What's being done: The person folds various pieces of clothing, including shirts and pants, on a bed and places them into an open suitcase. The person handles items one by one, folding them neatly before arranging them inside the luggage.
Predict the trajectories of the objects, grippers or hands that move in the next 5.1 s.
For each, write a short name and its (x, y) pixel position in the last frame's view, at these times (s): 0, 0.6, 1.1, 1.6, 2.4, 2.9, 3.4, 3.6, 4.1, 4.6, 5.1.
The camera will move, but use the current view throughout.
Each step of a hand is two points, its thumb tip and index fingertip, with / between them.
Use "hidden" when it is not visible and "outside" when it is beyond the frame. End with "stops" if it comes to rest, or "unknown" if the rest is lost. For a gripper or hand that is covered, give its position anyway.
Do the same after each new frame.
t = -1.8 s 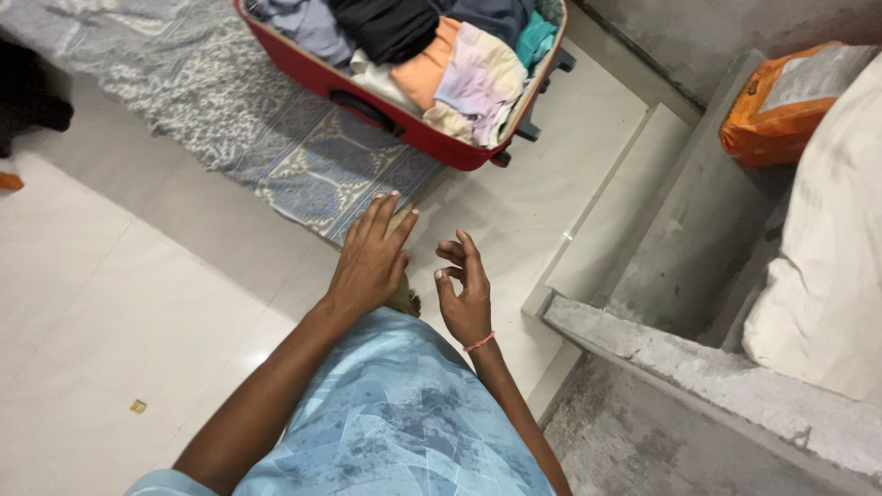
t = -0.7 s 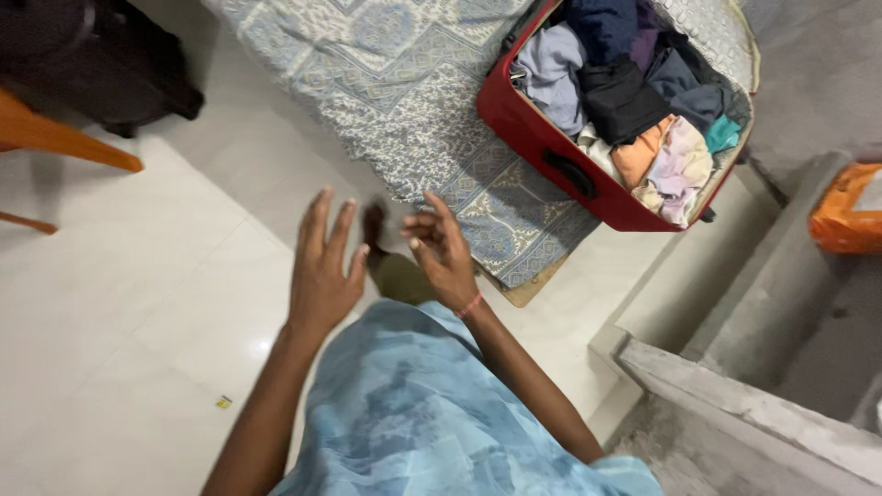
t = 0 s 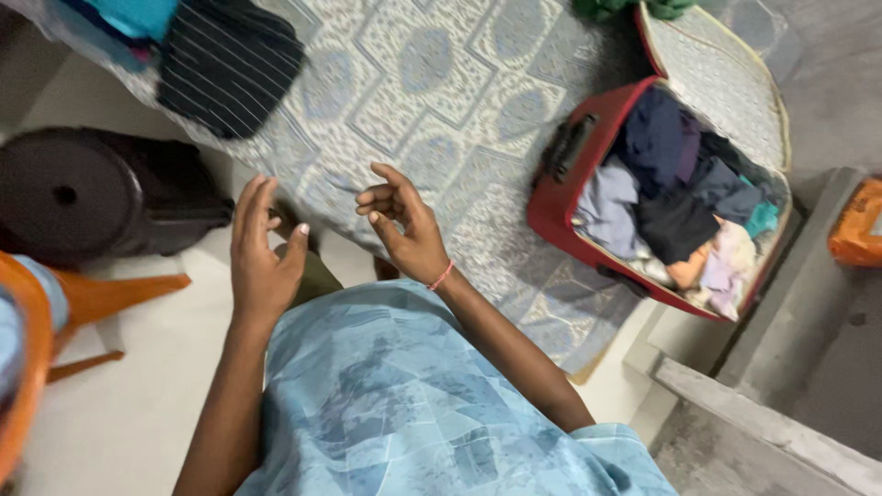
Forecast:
folded teal garment: (138, 15) (138, 15) (203, 10) outside (257, 133) (435, 438) (547, 473) (612, 466) (700, 390) (799, 462) outside
left hand: (302, 227)/(272, 177) (188, 74)/(174, 28) (211, 96)/(199, 49) (202, 72)/(185, 34) (264, 143)/(310, 135) (389, 396)/(425, 360) (476, 427)/(496, 406) (524, 411)/(537, 392) (599, 336)/(610, 315) (703, 415)/(701, 388) outside/(780, 479)
right hand: (371, 215)/(375, 166) (277, 109)/(309, 100) (245, 82)/(299, 61) (197, 69)/(214, 54) (277, 200)/(351, 184) (401, 424)/(426, 402) (502, 467)/(511, 463) (582, 470)/(581, 464) (690, 418)/(682, 404) (767, 474)/(757, 458) outside

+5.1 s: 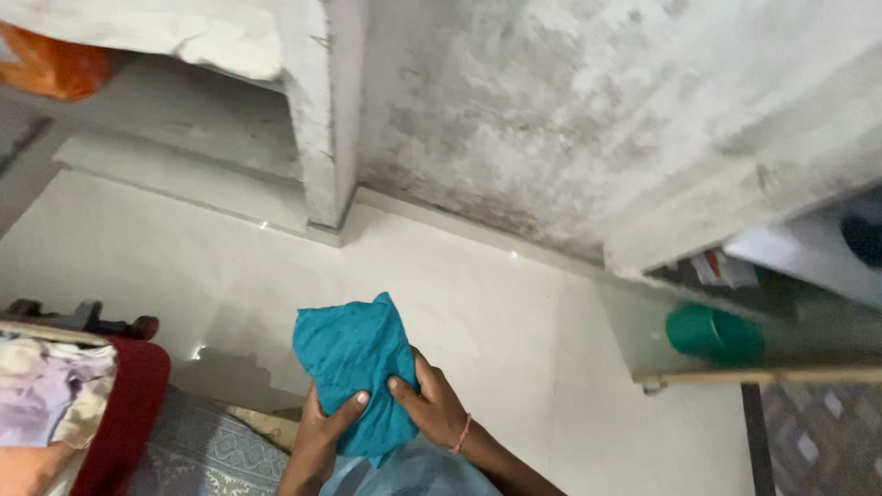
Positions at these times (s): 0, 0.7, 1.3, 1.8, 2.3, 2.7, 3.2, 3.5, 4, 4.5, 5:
folded teal garment: (357, 369) (224, 306) (128, 328) (16, 342) (18, 334) (43, 336) (26, 351) stops
left hand: (362, 394)/(346, 359) (235, 318)/(218, 311) (142, 340)/(119, 359) (37, 350)/outside (79, 345)/(12, 358) (83, 342)/(17, 358) (136, 395)/(107, 390) (200, 374)/(162, 367) (295, 492)/outside outside outside
right hand: (391, 378)/(386, 349) (267, 300)/(252, 278) (175, 308)/(139, 296) (83, 325)/(30, 283) (89, 329)/(11, 332) (110, 328)/(42, 340) (172, 331)/(124, 328) (208, 360)/(154, 360) (296, 483)/outside outside outside

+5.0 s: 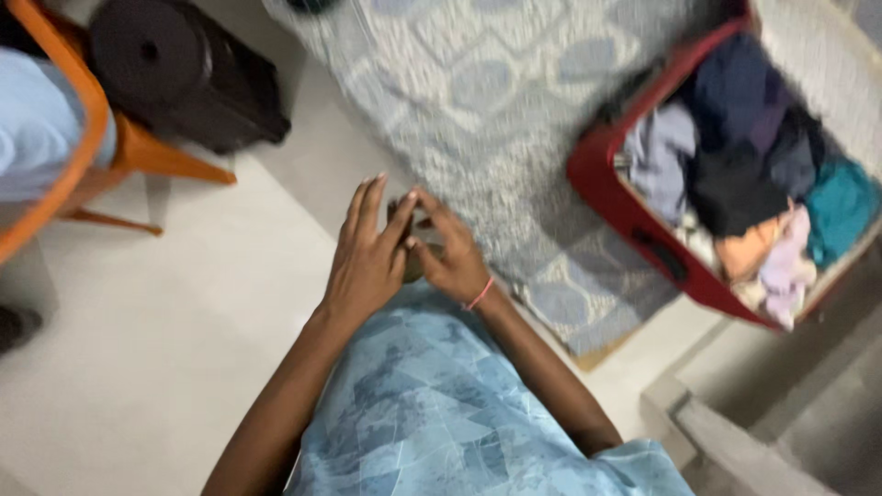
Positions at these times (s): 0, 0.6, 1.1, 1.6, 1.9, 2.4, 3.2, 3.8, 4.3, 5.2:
black pinstriped garment: (311, 6) (311, 6) (311, 6) (343, 6) outside (325, 59) (496, 198) (642, 172) (779, 172) (758, 152)
left hand: (404, 247)/(411, 192) (312, 29)/outside (313, 40)/(316, 17) (315, 25)/(318, 18) outside (294, 19)/(338, 24) (502, 151)/(522, 160) (681, 136)/(692, 122) (778, 147)/(820, 112) (628, 191)/(658, 167)
right hand: (409, 240)/(415, 188) (317, 26)/outside (378, 77)/(402, 85) (343, 21)/(362, 23) outside (302, 79)/(350, 79) (473, 204)/(512, 210) (643, 177)/(650, 186) (725, 169)/(723, 193) (626, 195)/(664, 181)

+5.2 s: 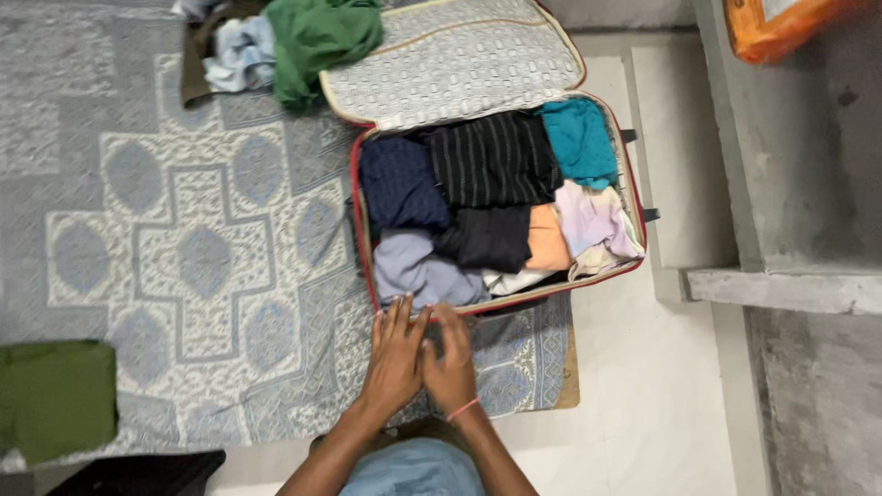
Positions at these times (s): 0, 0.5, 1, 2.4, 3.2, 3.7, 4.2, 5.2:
folded olive green garment: (58, 400) (58, 400) (58, 400) (176, 380) (63, 483) outside (392, 444) (552, 252)
left hand: (426, 344)/(424, 304) (282, 476)/(253, 434) outside (142, 403)/(131, 374) outside/(52, 413) outside/(238, 451) (365, 458)/(399, 395) (564, 243)/(553, 198)
right hand: (429, 345)/(440, 306) (279, 484)/(257, 447) outside (192, 388)/(204, 379) outside/(98, 472) outside outside/(421, 463) (546, 286)/(569, 269)

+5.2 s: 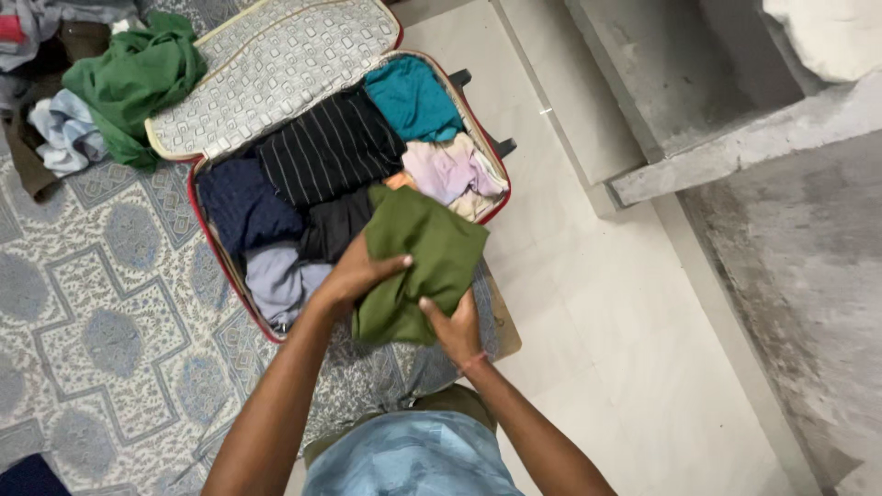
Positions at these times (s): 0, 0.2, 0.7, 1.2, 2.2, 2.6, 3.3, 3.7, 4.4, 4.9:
folded olive green garment: (416, 265) (454, 192) (452, 167) (438, 183) (399, 244) stops
left hand: (411, 261)/(397, 212) (434, 197)/(420, 136) (425, 227)/(417, 167) (420, 229)/(417, 183) (319, 403)/(318, 371) outside/(248, 489) outside outside outside outside
right hand: (422, 299)/(444, 270) (424, 237)/(456, 221) (441, 219)/(459, 176) (436, 228)/(434, 187) (336, 445)/(330, 405) outside outside outside outside outside

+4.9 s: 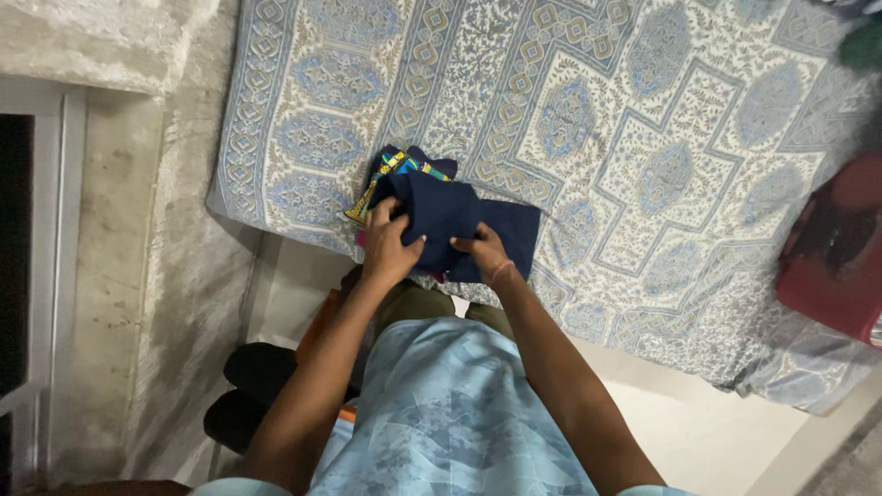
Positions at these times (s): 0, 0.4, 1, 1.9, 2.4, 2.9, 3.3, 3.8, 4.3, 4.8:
folded navy blue garment: (433, 218) (477, 226) (590, 301) outside outside (879, 442) outside outside outside outside
left hand: (424, 238)/(411, 221) (447, 256)/(445, 223) (523, 299)/(525, 238) outside/(665, 476) outside/(770, 475) (832, 403)/(821, 372) (874, 321)/(853, 295) (878, 208)/(865, 158) (832, 198)/(872, 171) (814, 201)/(850, 169)
right hand: (452, 243)/(456, 228) (504, 252)/(529, 205) (568, 328)/(581, 292) outside outside/(771, 485) (829, 435)/(821, 395) outside outside (829, 226)/(876, 178) (819, 229)/(849, 178)

